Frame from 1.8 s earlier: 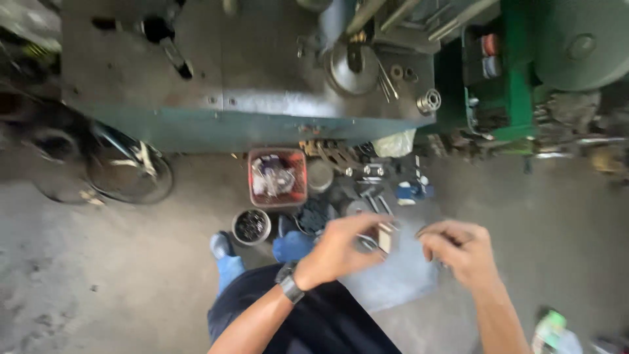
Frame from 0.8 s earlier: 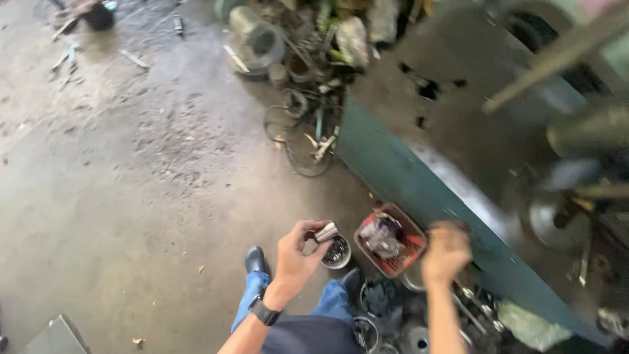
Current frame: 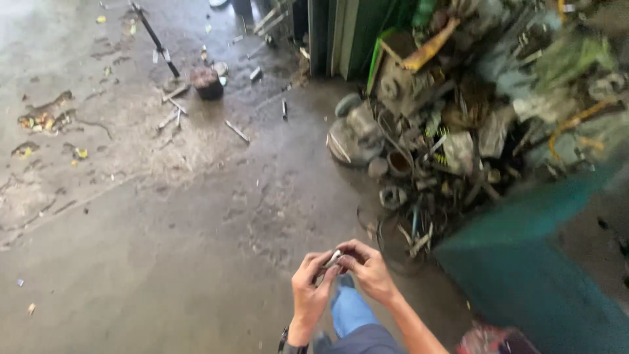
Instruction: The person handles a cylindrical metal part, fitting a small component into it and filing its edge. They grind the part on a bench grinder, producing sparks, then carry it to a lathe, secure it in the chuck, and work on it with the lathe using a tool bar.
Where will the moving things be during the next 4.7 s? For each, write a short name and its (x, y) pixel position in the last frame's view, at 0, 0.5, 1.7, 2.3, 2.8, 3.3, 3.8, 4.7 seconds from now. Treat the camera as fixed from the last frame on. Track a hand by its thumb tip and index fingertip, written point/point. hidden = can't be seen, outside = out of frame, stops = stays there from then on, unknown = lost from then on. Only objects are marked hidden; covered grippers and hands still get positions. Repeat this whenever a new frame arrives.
small cylindrical metal part: (332, 261) (304, 59) hidden outside outside outside outside outside
left hand: (334, 267)/(331, 252) (303, 55)/(304, 55) unknown
right hand: (342, 258)/(337, 251) (311, 56)/(310, 60) outside outside outside outside outside outside

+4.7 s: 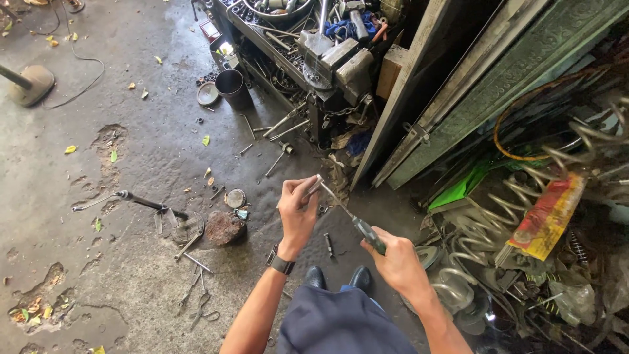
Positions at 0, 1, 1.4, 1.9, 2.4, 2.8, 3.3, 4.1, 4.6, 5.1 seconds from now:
small cylindrical metal part: (313, 185) (294, 183) (185, 106) (165, 149) (218, 131) (258, 151) (289, 188) (262, 188) (268, 191) (275, 195)
air blow gun with coiled hose: (370, 236) (355, 232) (354, 200) (348, 206) (358, 207) (385, 192) outside (329, 220) (336, 221) (337, 228)
left hand: (316, 192)/(314, 177) (296, 192)/(292, 178) (194, 132)/(122, 106) (183, 178)/(76, 179) (222, 179)/(161, 153) (261, 170)/(242, 147) (282, 199)/(288, 186) (259, 197)/(257, 184) (269, 199)/(265, 184) (281, 201)/(275, 184)
right hand: (364, 244)/(367, 233) (350, 243)/(355, 235) (328, 212)/(324, 187) (326, 218)/(320, 187) (335, 220)/(330, 188) (362, 192)/(371, 176) outside (325, 229)/(323, 216) (332, 230)/(332, 219) (334, 235)/(334, 223)

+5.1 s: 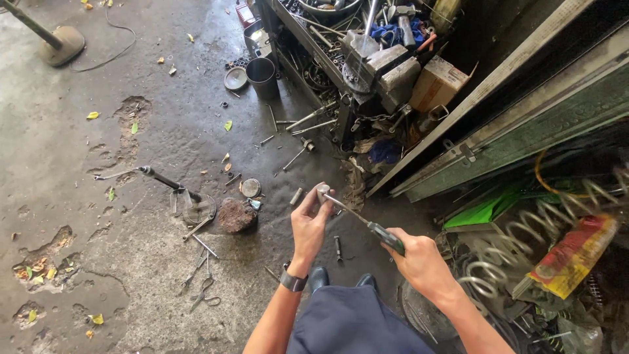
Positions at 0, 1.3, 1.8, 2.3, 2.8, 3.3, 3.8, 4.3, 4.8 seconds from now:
small cylindrical metal part: (322, 194) (323, 197) (362, 133) (351, 176) (424, 274) outside outside outside outside
air blow gun with coiled hose: (387, 239) (385, 238) (472, 173) outside hidden hidden hidden hidden hidden
left hand: (329, 201)/(324, 183) (314, 196)/(318, 185) (356, 143)/(361, 129) (346, 180)/(356, 171) (430, 280)/(430, 278) outside outside outside (431, 309)/(427, 304)
right hand: (384, 245)/(385, 233) (384, 245)/(386, 236) (461, 182)/(476, 164) outside (437, 302)/(452, 266) outside outside outside outside

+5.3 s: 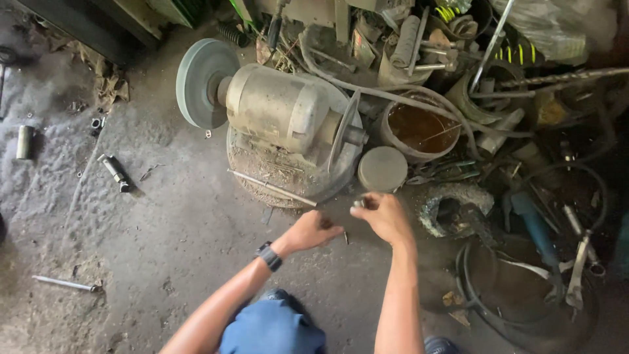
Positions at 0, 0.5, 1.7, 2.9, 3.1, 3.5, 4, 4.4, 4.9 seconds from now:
small cylindrical metal part: (361, 204) (356, 192) (347, 184) (343, 180) (344, 179) (343, 182) (346, 180) (343, 178) (350, 181)
left hand: (341, 231)/(336, 229) (347, 205)/(352, 197) (352, 194)/(342, 190) (340, 188)/(340, 186) (339, 188)/(342, 188) (345, 190)/(339, 186) (346, 189)/(345, 187) (341, 186)/(338, 184) (351, 190)/(346, 186)
right hand: (352, 216)/(357, 207) (355, 196)/(359, 187) (360, 188)/(348, 190) (352, 183)/(346, 186) (349, 183)/(349, 180) (355, 185)/(346, 186) (354, 185)/(352, 182) (354, 183)/(345, 185) (360, 185)/(353, 182)

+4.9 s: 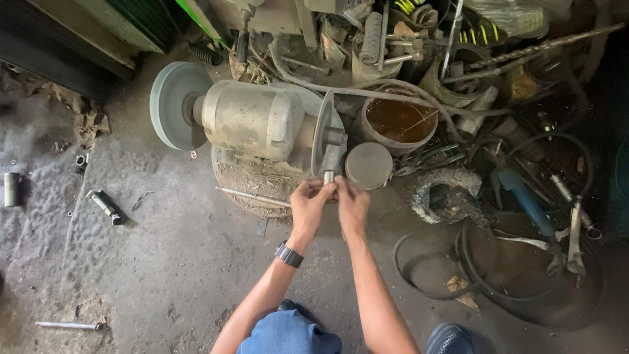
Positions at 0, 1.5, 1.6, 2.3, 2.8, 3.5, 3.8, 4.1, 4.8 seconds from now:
right hand: (339, 180)/(333, 178) (333, 178)/(332, 175) (338, 179)/(333, 178) (330, 179)/(329, 178) (330, 179)/(325, 182) (344, 187)/(339, 192) (338, 181)/(327, 186) stops

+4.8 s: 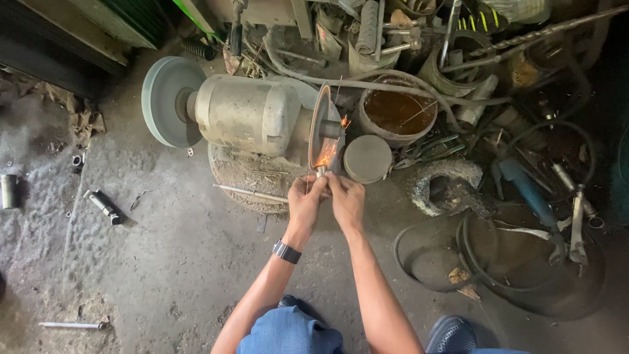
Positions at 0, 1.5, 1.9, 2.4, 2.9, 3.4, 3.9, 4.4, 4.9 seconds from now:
left hand: (322, 179)/(319, 178) (323, 179)/(317, 178) (320, 179)/(324, 178) (319, 178)/(318, 177) (328, 181)/(322, 177) (316, 178)/(322, 178) (322, 179)/(319, 178) (321, 184)/(322, 177) (311, 189)/(313, 181)
right hand: (330, 174)/(324, 177) (331, 175)/(323, 176) (328, 174)/(327, 172) (329, 173)/(323, 178) (335, 175)/(331, 172) (325, 173)/(325, 170) (332, 173)/(325, 182) (331, 180)/(334, 170) (318, 193)/(322, 178)

